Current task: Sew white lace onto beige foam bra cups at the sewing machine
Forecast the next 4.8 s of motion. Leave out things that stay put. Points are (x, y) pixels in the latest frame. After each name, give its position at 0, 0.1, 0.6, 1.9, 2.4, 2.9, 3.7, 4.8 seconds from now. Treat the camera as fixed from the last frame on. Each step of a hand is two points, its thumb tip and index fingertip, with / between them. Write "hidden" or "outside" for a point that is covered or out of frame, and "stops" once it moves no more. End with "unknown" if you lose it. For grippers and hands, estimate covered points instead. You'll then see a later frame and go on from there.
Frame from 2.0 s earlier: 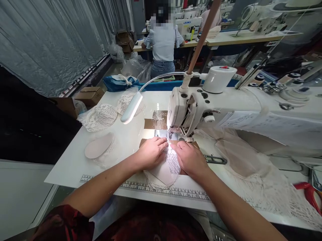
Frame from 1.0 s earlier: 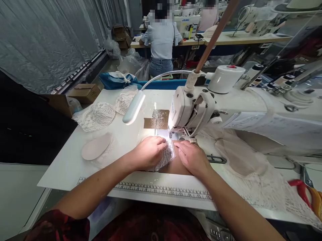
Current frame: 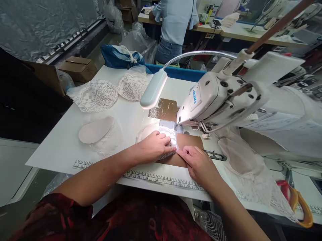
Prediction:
beige foam bra cup with white lace: (157, 140) (157, 139) (156, 140) (157, 139) (158, 130) (157, 124) hidden (158, 141)
left hand: (167, 151)/(174, 150) (167, 150)/(174, 149) (165, 149)/(173, 149) (165, 148)/(174, 141) (165, 136)/(175, 132) (168, 134)/(176, 133) unknown
right hand: (188, 157)/(176, 152) (188, 158)/(176, 151) (188, 157)/(177, 150) (185, 154)/(176, 150) (184, 145)/(175, 141) (184, 142)/(174, 136) (182, 141)/(173, 134) (180, 146)/(172, 143)

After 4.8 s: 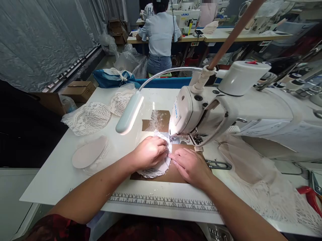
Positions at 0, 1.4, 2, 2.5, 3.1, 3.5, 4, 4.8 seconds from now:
beige foam bra cup with white lace: (154, 157) (157, 155) (156, 150) (156, 144) (155, 141) stops
left hand: (168, 153)/(168, 151) (168, 158)/(163, 157) (165, 153)/(171, 146) (165, 152)/(171, 147) (165, 149)/(169, 143) (166, 156)/(171, 149) stops
right hand: (177, 160)/(169, 156) (178, 159)/(169, 155) (179, 152)/(171, 146) (179, 155)/(171, 148) (178, 151)/(170, 145) (178, 152)/(171, 146) (172, 161)/(165, 157) (180, 153)/(170, 145)

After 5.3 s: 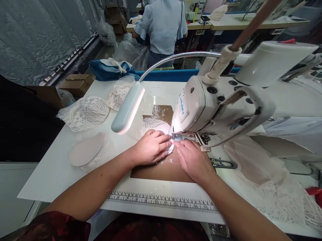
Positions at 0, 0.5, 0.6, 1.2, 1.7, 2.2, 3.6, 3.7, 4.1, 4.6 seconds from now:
beige foam bra cup with white lace: (157, 137) (156, 137) (156, 137) (156, 136) (156, 136) (154, 130) (143, 125) stops
beige foam bra cup with white lace: (88, 150) (88, 150) (88, 150) (88, 150) (88, 150) (88, 150) (144, 207) (160, 188) (164, 172) (161, 166)
left hand: (168, 152)/(173, 144) (169, 152)/(171, 150) (169, 152)/(170, 150) (168, 150)/(171, 147) (169, 150)/(172, 147) (166, 142)/(169, 137) (138, 183)/(137, 174) (156, 171)/(157, 163) (167, 153)/(169, 148) (170, 154)/(172, 142)
right hand: (181, 149)/(174, 142) (181, 151)/(173, 145) (181, 152)/(173, 145) (182, 151)/(172, 145) (183, 152)/(173, 147) (182, 150)/(173, 144) (181, 151)/(175, 147) (184, 153)/(179, 153) (177, 159)/(177, 163) (177, 151)/(174, 146)

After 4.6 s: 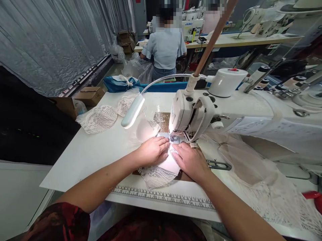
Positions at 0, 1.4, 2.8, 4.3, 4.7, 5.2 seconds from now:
beige foam bra cup with white lace: (160, 165) (156, 155) (157, 148) (157, 139) stops
left hand: (168, 154)/(170, 144) (166, 157)/(170, 147) (164, 150)/(172, 144) (165, 154)/(171, 149) (165, 152)/(171, 145) (163, 149)/(161, 151)

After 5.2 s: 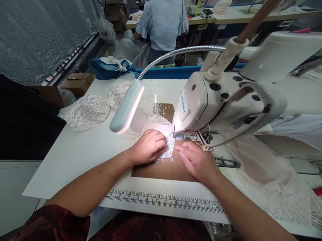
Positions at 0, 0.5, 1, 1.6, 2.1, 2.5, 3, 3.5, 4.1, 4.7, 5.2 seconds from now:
left hand: (166, 147)/(163, 149) (166, 149)/(167, 150) (166, 152)/(163, 152) (167, 157)/(164, 155) (164, 153)/(165, 154) (165, 156)/(169, 155) (162, 157)/(172, 157) (164, 157)/(171, 157) (163, 150)/(163, 151) (163, 151)/(166, 150) (164, 150)/(173, 143)
right hand: (183, 151)/(175, 149) (183, 153)/(173, 150) (183, 159)/(173, 158) (183, 159)/(173, 158) (183, 158)/(174, 154) (182, 161)/(174, 160) (182, 161)/(173, 160) (183, 160)/(173, 158) (182, 160)/(174, 161) (181, 160)/(174, 160) (184, 155)/(174, 152)

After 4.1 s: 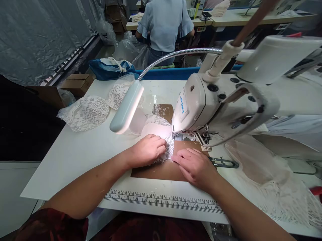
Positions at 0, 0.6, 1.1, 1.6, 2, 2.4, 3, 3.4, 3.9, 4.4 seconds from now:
beige foam bra cup with white lace: (157, 138) (157, 138) (157, 136) (155, 131) (153, 131) (158, 148) (154, 147) (154, 145) (154, 142) (154, 139)
left hand: (162, 151)/(162, 151) (162, 152)/(165, 151) (163, 151)/(172, 143) (163, 146)/(173, 141) (164, 143)/(169, 136) (166, 150)/(168, 144) (171, 150)/(174, 143) (170, 152)/(174, 145) (171, 152)/(175, 145) (168, 149)/(173, 144)
right hand: (181, 160)/(173, 161) (180, 161)/(173, 161) (183, 156)/(174, 152) (184, 150)/(174, 144) (183, 150)/(173, 143) (185, 152)/(176, 147) (181, 158)/(174, 155) (182, 159)/(175, 157) (183, 158)/(175, 155) (183, 158)/(174, 153)

